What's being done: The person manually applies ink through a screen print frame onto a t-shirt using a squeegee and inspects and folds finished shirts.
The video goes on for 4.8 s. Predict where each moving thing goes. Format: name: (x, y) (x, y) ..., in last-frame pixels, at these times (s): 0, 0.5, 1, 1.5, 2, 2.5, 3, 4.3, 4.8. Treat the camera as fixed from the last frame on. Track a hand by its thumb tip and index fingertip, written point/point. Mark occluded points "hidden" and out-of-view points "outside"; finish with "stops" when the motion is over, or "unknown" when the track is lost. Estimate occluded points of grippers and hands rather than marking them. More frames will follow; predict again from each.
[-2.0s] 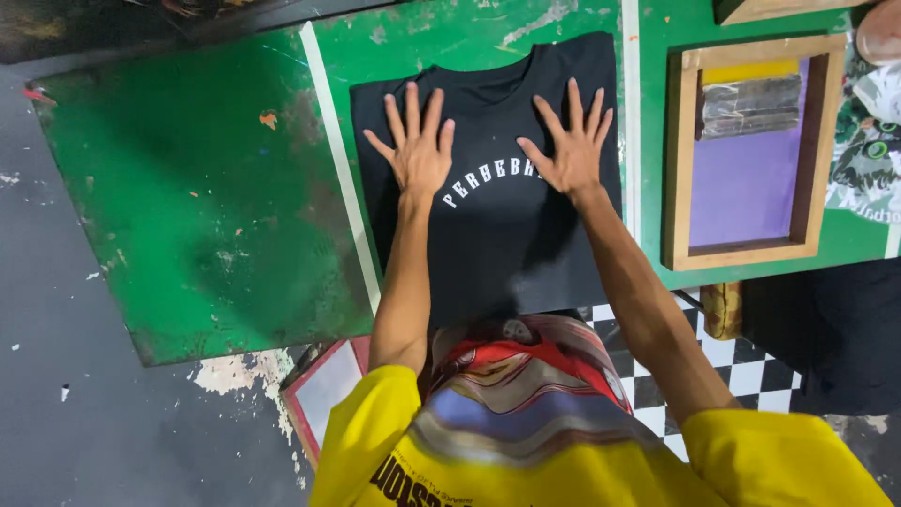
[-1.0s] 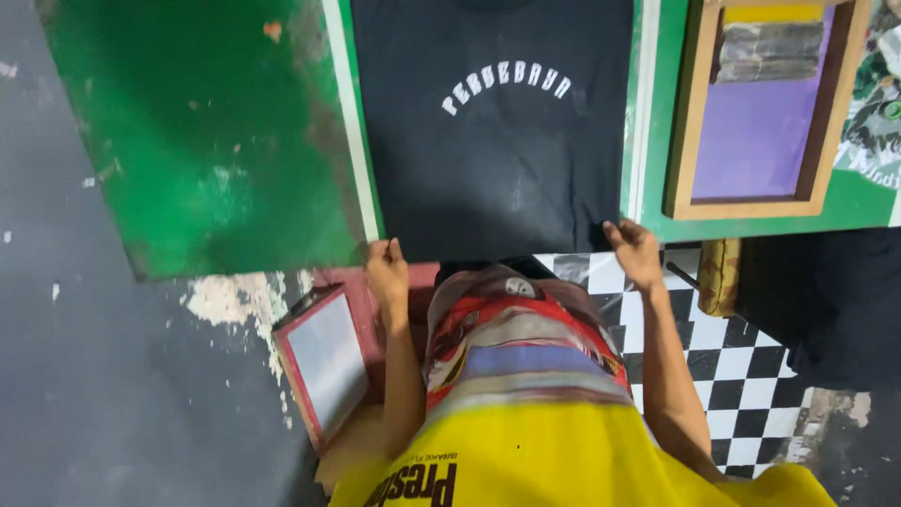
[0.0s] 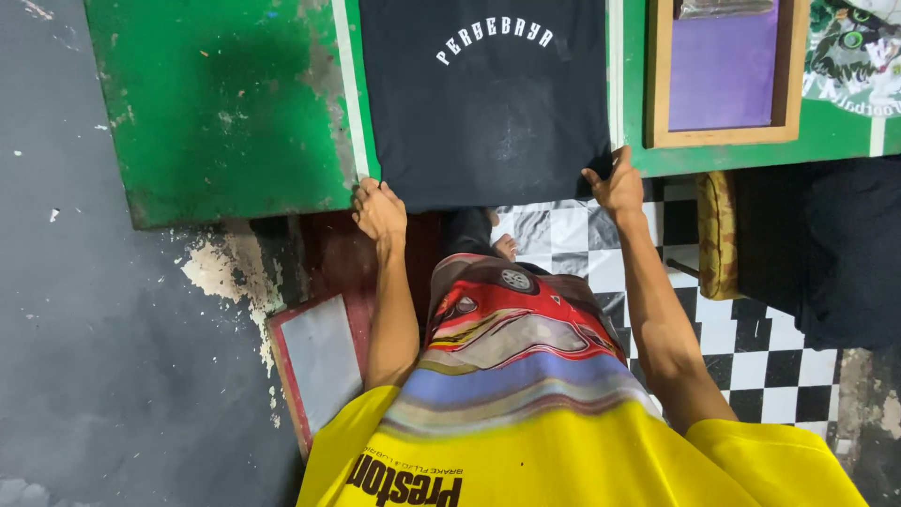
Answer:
black t-shirt with white arched lettering: (487, 68) (459, 94) stops
wooden screen print frame with purple mesh: (725, 39) (725, 39) (725, 39) (725, 39) (725, 39) (677, 112) (631, 116) (460, 103) (460, 100)
squeegee with yellow blade and taped handle: (726, 6) (726, 6) (726, 6) (726, 6) (726, 6) (726, 6) (726, 6) (454, 53) (454, 51)
left hand: (383, 183)/(374, 185) (418, 133)/(409, 118) (437, 35)/(422, 4) (434, 21)/outside (594, 66)/(584, 77) (620, 124)/(587, 115) (570, 140)/(548, 128) (410, 122)/(394, 115) (413, 122)/(393, 112)
right hand: (581, 171)/(616, 154) (554, 146)/(581, 110) (528, 57)/(553, 5) (534, 34)/outside (743, 42)/(754, 42) (739, 135)/(784, 105) (690, 147)/(723, 113) (514, 128)/(536, 107) (519, 128)/(539, 108)

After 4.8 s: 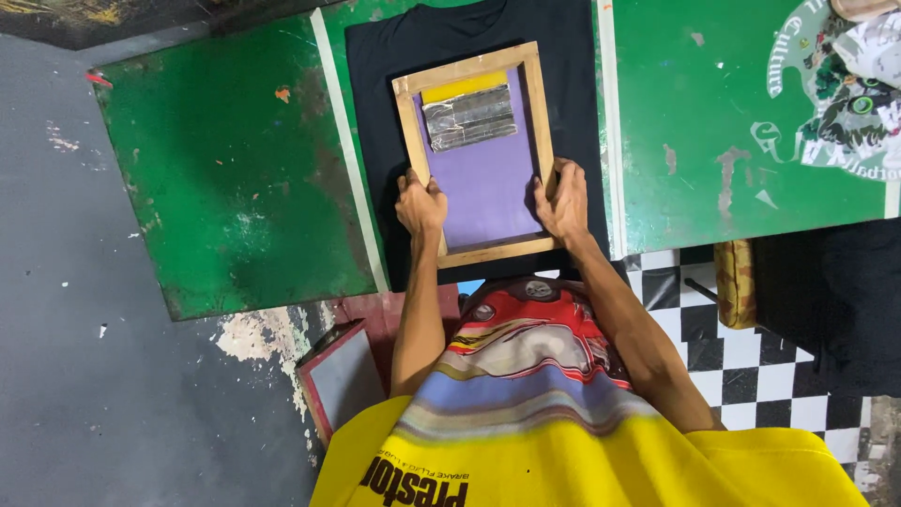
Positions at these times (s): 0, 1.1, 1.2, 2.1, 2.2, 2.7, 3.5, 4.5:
left hand: (432, 180)/(412, 173) (472, 180)/(475, 118) (469, 163)/(489, 107) (476, 126)/(482, 85) (478, 116)/(480, 84) (483, 134)/(482, 87) (488, 133)/(487, 94) (491, 146)/(486, 99)
right hand: (537, 181)/(556, 160) (532, 178)/(543, 148) (540, 173)/(541, 147) (554, 165)/(555, 137) stops

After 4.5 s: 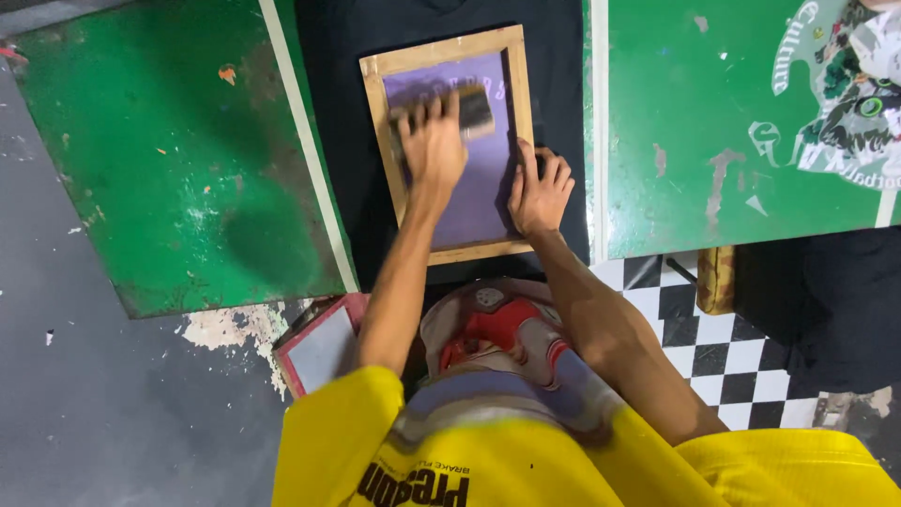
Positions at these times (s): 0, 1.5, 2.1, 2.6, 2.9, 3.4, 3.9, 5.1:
wooden screen print frame with purple mesh: (453, 146) (453, 146) (453, 146) (453, 146) (453, 146) (453, 146) (453, 146) (448, 193)
squeegee with yellow blade and taped handle: (442, 118) (454, 206) (435, 91) (459, 231) (448, 175) (448, 100) (438, 98) (432, 149)
left hand: (457, 144)/(451, 92) (461, 213)/(461, 175) (446, 116)/(448, 72) (464, 241)/(466, 206) (461, 200)/(460, 151) (454, 136)/(457, 67) (437, 218)/(411, 182) (414, 289)/(409, 268)
right hand: (521, 170)/(522, 141) (520, 170)/(520, 140) (523, 172)/(524, 141) (521, 169)/(521, 140) (521, 170)/(522, 140) (521, 172)/(522, 141) (507, 163)/(509, 135) (495, 293)/(510, 246)

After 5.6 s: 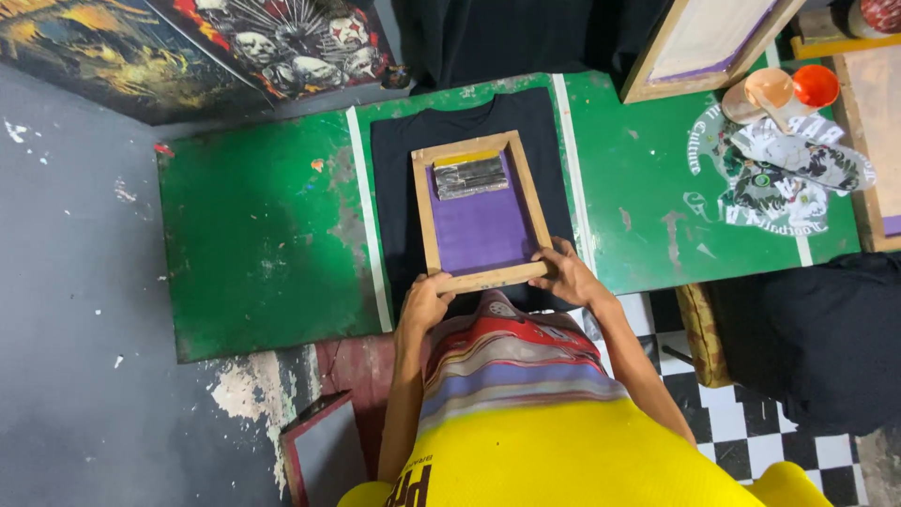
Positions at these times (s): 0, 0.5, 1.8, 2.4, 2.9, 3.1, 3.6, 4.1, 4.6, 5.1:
wooden screen print frame with purple mesh: (483, 211) (482, 208) (469, 195) stops
squeegee with yellow blade and taped handle: (470, 175) (470, 171) (468, 169) (471, 202) (469, 194) (467, 157) (483, 249) (465, 162) (482, 251) (467, 161)
left hand: (452, 294)/(448, 273) (450, 291)/(450, 272) (463, 183)/(466, 156) (474, 210)/(469, 185) (474, 209)/(472, 201) (469, 170)/(461, 146) (486, 266)/(482, 240) (466, 173)/(462, 150) (483, 270)/(480, 242) (466, 176)/(464, 151)
right hand: (534, 284)/(535, 257) (532, 278)/(535, 256) (523, 207)/(525, 186) stops

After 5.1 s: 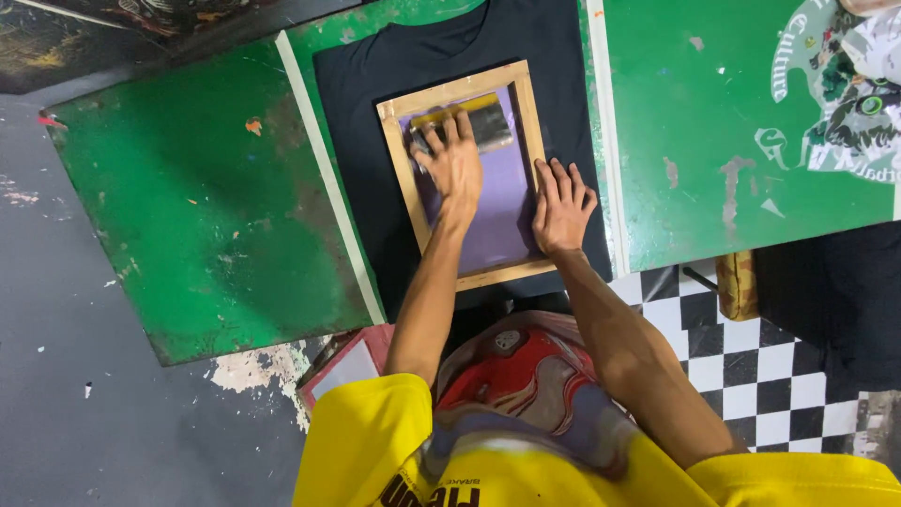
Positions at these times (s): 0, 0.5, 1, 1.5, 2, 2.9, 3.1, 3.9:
wooden screen print frame with purple mesh: (467, 176) (467, 176) (467, 176) (467, 176) (467, 176) (467, 176) (455, 187) (454, 233)
squeegee with yellow blade and taped handle: (462, 128) (485, 260) (464, 144) (482, 238) (454, 135) (441, 136) (442, 142) (440, 167)
left hand: (461, 144)/(456, 109) (489, 280)/(482, 241) (464, 156)/(460, 124) (492, 256)/(481, 212) (457, 171)/(451, 116) (436, 283)/(427, 260) (428, 282)/(428, 266) (421, 312)/(415, 290)
right hand: (543, 195)/(541, 161) (541, 197)/(539, 162) (541, 197)/(538, 164) (540, 196)/(537, 161) (537, 197)/(534, 168) (508, 275)/(511, 227) (519, 274)/(516, 246) (516, 302)/(523, 275)

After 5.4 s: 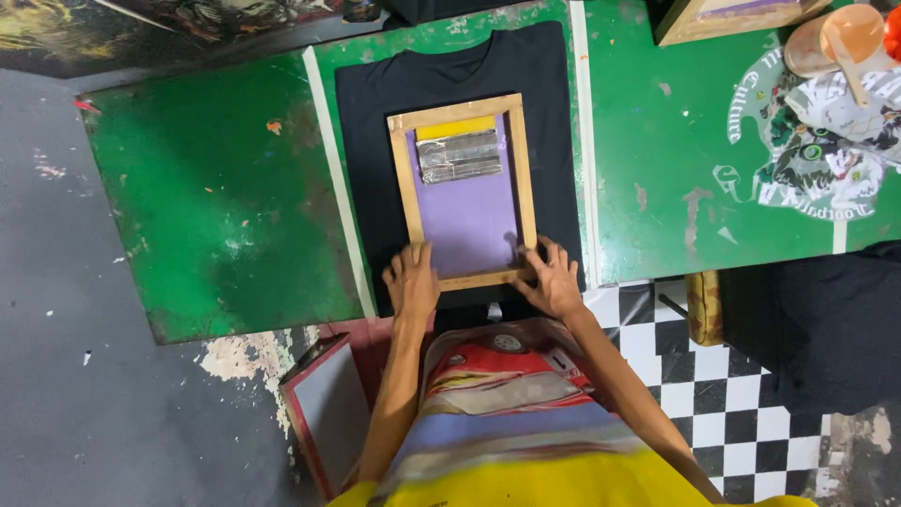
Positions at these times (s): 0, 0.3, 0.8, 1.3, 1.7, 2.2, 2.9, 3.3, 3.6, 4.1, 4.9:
wooden screen print frame with purple mesh: (465, 193) (461, 157) stops
squeegee with yellow blade and taped handle: (459, 149) (458, 146) (466, 138) (471, 136) (488, 236) (472, 123) (486, 239) (470, 117) (481, 203) (468, 164) (470, 235)
left hand: (431, 275)/(428, 244) (450, 172)/(466, 134) (467, 165)/(474, 122) (468, 156)/(474, 115) (487, 245)/(494, 217) (473, 147)/(475, 108) (487, 247)/(490, 219) (464, 128)/(472, 96) (482, 209)/(484, 181) (468, 184)/(473, 144) (471, 251)/(479, 216)
right hand: (513, 286)/(519, 250) (528, 206)/(541, 179) (529, 200)/(529, 180) (533, 194)/(530, 181) (536, 170)/(531, 159) (535, 174)/(529, 164) (534, 175)/(528, 164) stops

